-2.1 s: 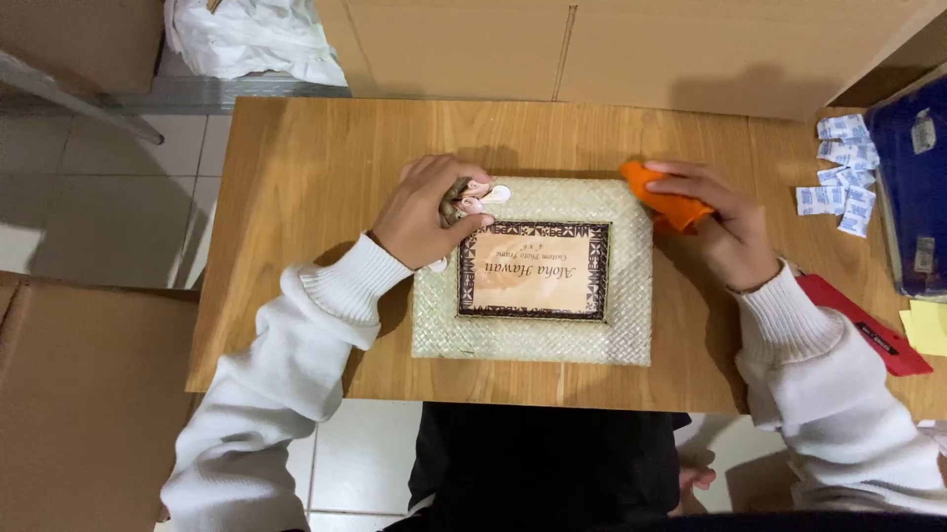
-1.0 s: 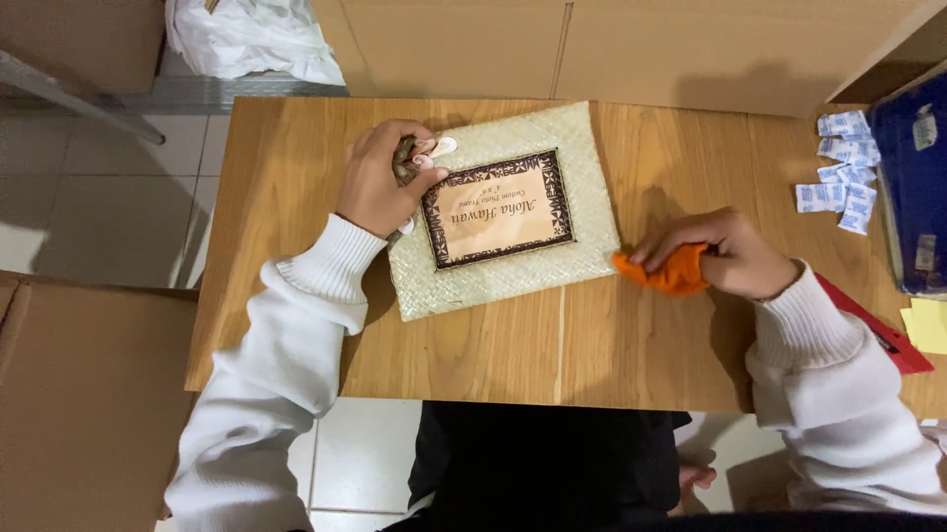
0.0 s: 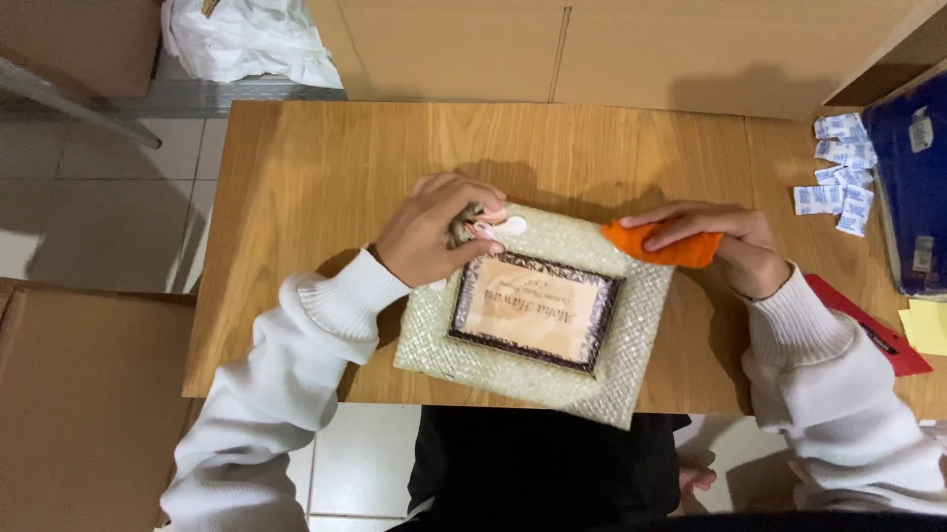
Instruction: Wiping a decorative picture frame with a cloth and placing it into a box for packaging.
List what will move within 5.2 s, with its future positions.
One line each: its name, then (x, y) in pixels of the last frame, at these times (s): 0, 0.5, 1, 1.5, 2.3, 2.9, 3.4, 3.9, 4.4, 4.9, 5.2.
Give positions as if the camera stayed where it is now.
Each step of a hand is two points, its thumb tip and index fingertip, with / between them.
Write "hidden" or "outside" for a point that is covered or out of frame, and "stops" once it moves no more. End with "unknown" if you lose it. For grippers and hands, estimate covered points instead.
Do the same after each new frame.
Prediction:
woven picture frame: (534, 310) (514, 247) (502, 223) (499, 214) (537, 239) (540, 250) (524, 288) (534, 320) (527, 328) (512, 284) (477, 221)
orange cloth: (663, 242) (672, 190) (658, 253) (659, 325) (685, 189) (646, 203) (624, 238) (664, 180) (673, 225) (624, 213) (612, 259)
left hand: (498, 251)/(497, 208) (468, 199)/(455, 167) (448, 185)/(431, 147) (441, 180)/(427, 149) (482, 248)/(443, 192) (482, 219)/(494, 187) (508, 247)/(493, 175) (511, 241)/(511, 198) (508, 246)/(515, 200) (483, 211)/(479, 167) (425, 161)/(409, 120)
right hand: (715, 234)/(651, 250) (699, 199)/(674, 170) (693, 243)/(639, 239) (667, 297)/(639, 330) (721, 199)/(685, 172) (669, 214)/(635, 193) (662, 245)/(608, 228) (692, 185)/(682, 151) (691, 208)/(662, 213) (655, 233)/(624, 188) (649, 273)/(594, 255)

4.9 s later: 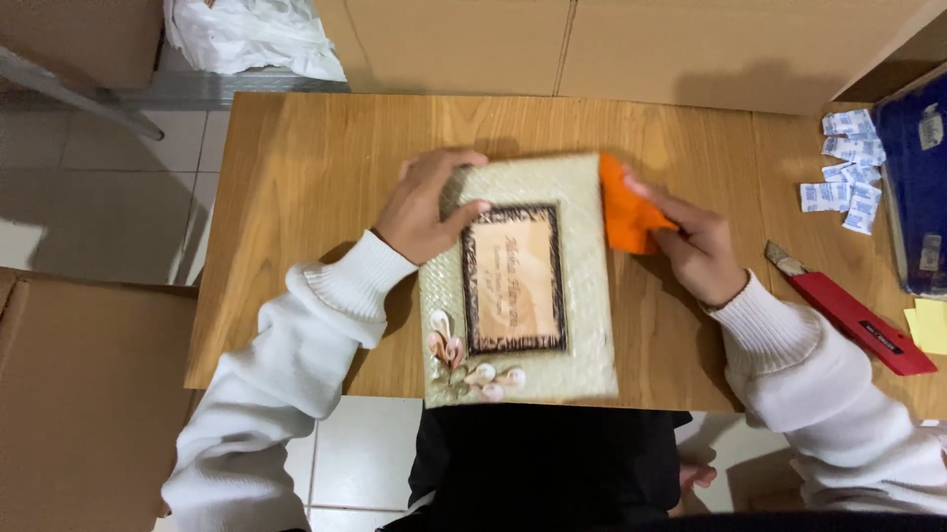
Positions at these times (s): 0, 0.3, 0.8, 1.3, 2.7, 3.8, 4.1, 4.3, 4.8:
woven picture frame: (515, 279) (480, 216) (482, 215) (492, 229) (504, 252) stops
orange cloth: (629, 208) (616, 255) (644, 215) (615, 217) (651, 181) (651, 181) (651, 181) (651, 181) (624, 211)
left hand: (486, 206)/(482, 161) (427, 155)/(412, 113) (429, 148)/(415, 113) (446, 165)/(435, 129) (465, 184)/(464, 152) stops
right hand: (659, 229)/(629, 183) (653, 269)/(597, 251) (684, 201)/(656, 184) (650, 227)/(603, 213) (595, 281)/(590, 275) (592, 284)/(578, 249) (590, 286)/(575, 256) (601, 265)/(592, 251) (648, 217)/(630, 208)

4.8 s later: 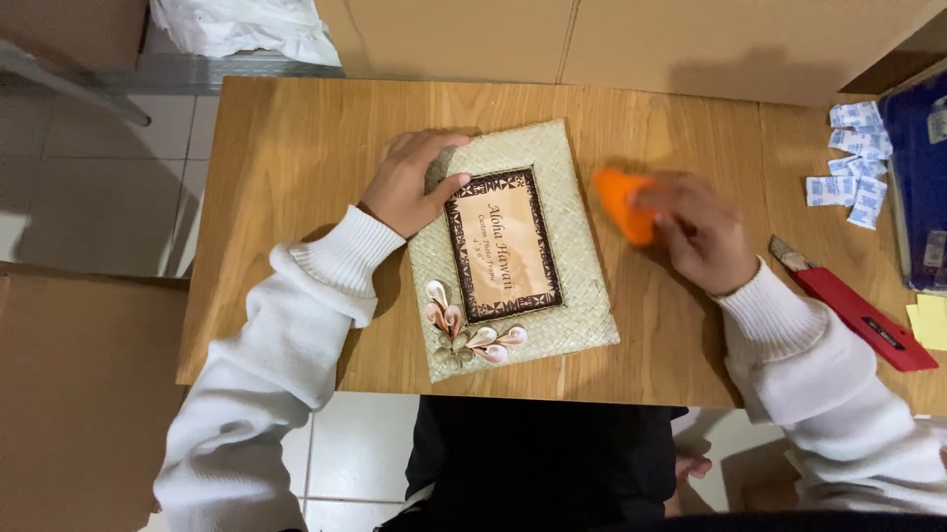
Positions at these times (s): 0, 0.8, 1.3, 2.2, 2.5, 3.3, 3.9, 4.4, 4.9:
woven picture frame: (503, 245) (503, 246) (503, 246) (472, 215) (473, 215) (472, 212) (476, 209) (476, 215) (489, 225)
orange cloth: (629, 204) (600, 268) (629, 206) (623, 291) (645, 341) (631, 329) (612, 283) (648, 263) (665, 216)
left hand: (465, 177)/(466, 140) (465, 176)/(465, 138) (466, 182)/(467, 132) (433, 139)/(419, 97) (433, 140)/(418, 95) (430, 135)/(415, 97) (433, 139)/(422, 110) (426, 150)/(421, 117) (420, 173)/(408, 127)
right hand: (653, 211)/(635, 201) (605, 286)/(584, 277) (628, 217)/(615, 193) (634, 287)/(604, 289) (663, 327)/(634, 361) (640, 325)/(599, 338) (631, 285)/(596, 276) (658, 261)/(631, 252) (682, 218)/(655, 198)

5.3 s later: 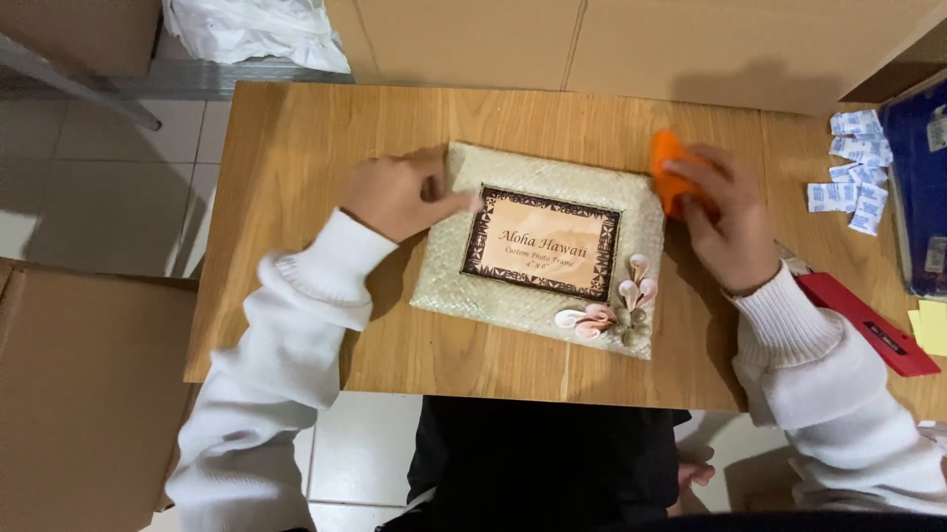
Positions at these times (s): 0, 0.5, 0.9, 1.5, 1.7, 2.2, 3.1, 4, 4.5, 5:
woven picture frame: (542, 245) (531, 280) (529, 283) (529, 270) (527, 265) (515, 237) (492, 195) (552, 221) (583, 179) (563, 173)
orange cloth: (676, 173) (642, 192) (636, 202) (682, 192) (671, 207) (674, 241) (687, 209) (706, 256) (721, 262) (677, 260)
left hand: (479, 201)/(431, 196) (494, 237)/(493, 183) (493, 231)/(488, 188) (492, 221)/(482, 179) (488, 217)/(477, 175) (472, 196)/(460, 148) (443, 155)/(412, 95) (469, 186)/(462, 145) (545, 294)/(572, 247) (546, 291)/(580, 268)
right hand: (696, 200)/(669, 166) (658, 210)/(628, 192) (665, 216)/(626, 204) (702, 197)/(675, 172) (683, 212)/(663, 188) (709, 229)/(671, 231) (707, 205)/(694, 177) (668, 260)/(666, 239) (684, 255)/(690, 257) (661, 239)/(664, 245)

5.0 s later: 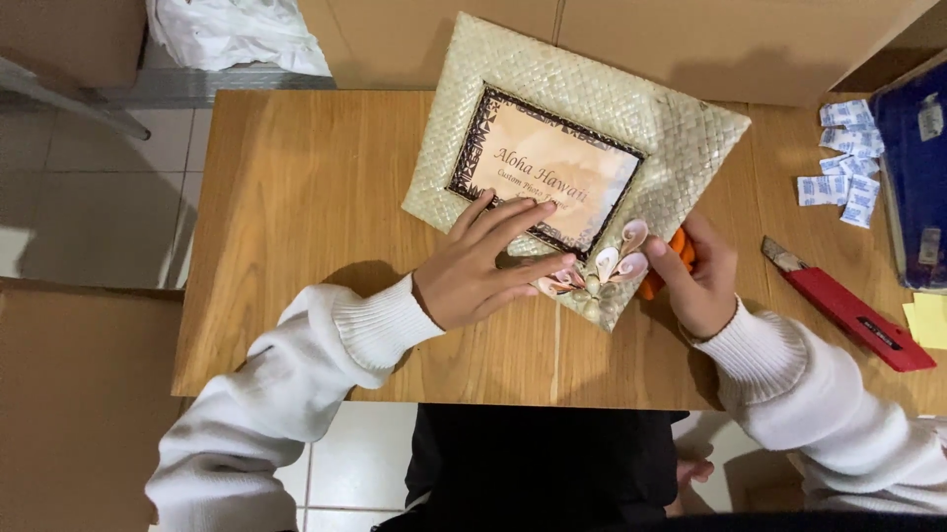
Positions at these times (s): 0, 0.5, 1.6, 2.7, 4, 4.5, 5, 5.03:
woven picture frame: (550, 171) (546, 176) (560, 179) (492, 173) (562, 237) (583, 250) (599, 259) (598, 258)
orange cloth: (669, 257) (664, 259) (672, 277) (588, 285) (603, 217) (615, 207) (638, 176) (604, 199)
left hand: (537, 293)/(569, 268) (536, 291)/(567, 271) (539, 295)/(569, 264) (545, 351)/(442, 223) (466, 232)/(476, 148) (507, 294)/(506, 185) (528, 316)/(522, 209) (528, 314)/(523, 209)
right hand: (652, 236)/(655, 242) (643, 233)/(649, 241) (694, 222)/(681, 228) (578, 315)/(560, 286) (600, 268)/(576, 227) (613, 235)/(598, 197) (642, 215)/(626, 183) (627, 234)/(599, 211)

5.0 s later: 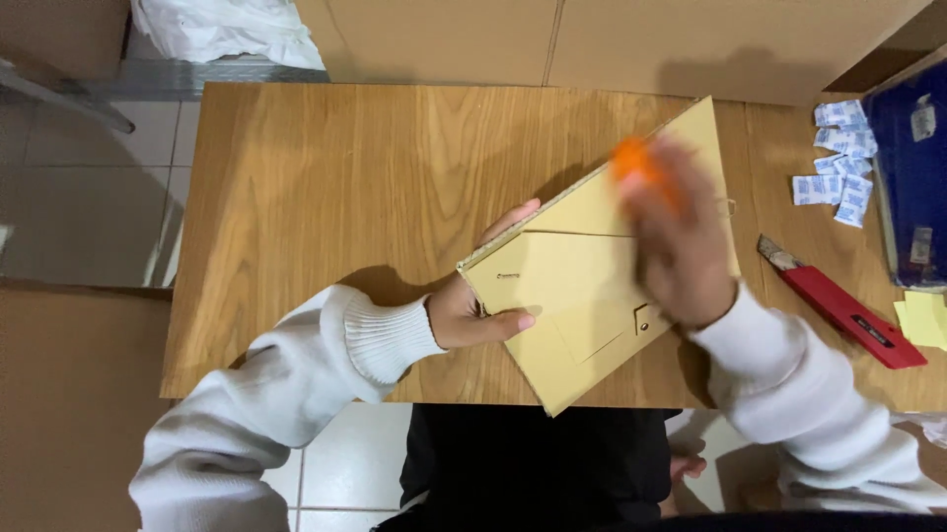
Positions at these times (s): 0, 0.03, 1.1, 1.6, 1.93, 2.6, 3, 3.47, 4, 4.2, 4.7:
woven picture frame: (604, 259) (603, 258) (540, 205) (517, 192) (550, 198) (601, 227) (622, 232) (636, 241) (590, 213) (557, 193) (578, 203)
orange cloth: (644, 174) (609, 198) (666, 152) (634, 176) (584, 229) (587, 215) (531, 299) (556, 235) (529, 314) (520, 297) (513, 331)
left hand: (532, 316)/(526, 207) (533, 315)/(527, 207) (456, 191)/(451, 137) (437, 149)/(434, 132) (438, 186)/(460, 158) (472, 223)/(506, 210) (497, 241)/(537, 187) (487, 226)/(556, 256) (429, 174)/(502, 169) (404, 156)/(474, 145) (447, 200)/(498, 167)
right hand: (647, 214)/(632, 182) (631, 233)/(605, 210) (671, 179)/(651, 162) (653, 196)/(618, 177) (595, 266)/(558, 246) (602, 246)/(578, 210) (542, 343)/(502, 334) (567, 295)/(539, 230) (563, 342)/(514, 338) (556, 313)/(513, 307) (555, 350)/(507, 358)

